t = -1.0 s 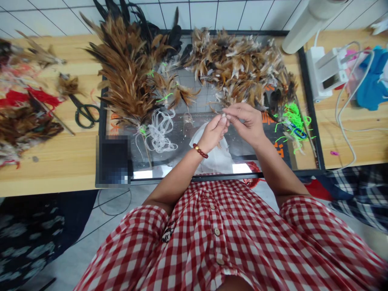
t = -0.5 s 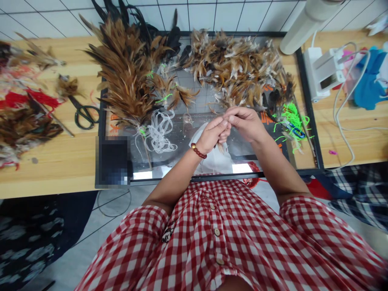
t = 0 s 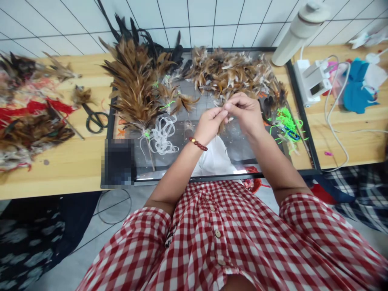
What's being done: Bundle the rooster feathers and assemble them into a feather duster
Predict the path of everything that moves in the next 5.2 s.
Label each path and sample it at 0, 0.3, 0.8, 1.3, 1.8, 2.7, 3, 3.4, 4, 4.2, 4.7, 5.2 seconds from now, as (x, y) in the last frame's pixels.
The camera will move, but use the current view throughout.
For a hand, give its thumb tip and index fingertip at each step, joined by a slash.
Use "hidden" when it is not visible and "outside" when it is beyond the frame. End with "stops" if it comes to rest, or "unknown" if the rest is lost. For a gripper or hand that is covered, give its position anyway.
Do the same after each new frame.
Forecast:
small bunch of brown feathers: (223, 120) (194, 103) (219, 124) (216, 122) (216, 126) (209, 122) (208, 123) (209, 124) (214, 124) (215, 127) (218, 135) (197, 122)
left hand: (231, 108)/(228, 118) (194, 91)/(198, 98) (223, 118)/(224, 123) (220, 111)/(219, 120) (220, 117)/(219, 125) (209, 109)/(211, 112) (209, 107)/(210, 112) (208, 107)/(211, 112) (219, 110)/(217, 122) (221, 114)/(218, 126) (228, 120)/(225, 129) (191, 104)/(196, 113)
right hand: (224, 104)/(225, 108) (230, 119)/(226, 118) (230, 117)/(227, 118) (225, 116)/(229, 120) (223, 113)/(220, 115) (218, 112)/(216, 116) (210, 118)/(208, 122) (211, 120)/(209, 122) (217, 113)/(209, 110) (216, 115)/(211, 112) (218, 119)/(222, 123) (228, 117)/(228, 113)

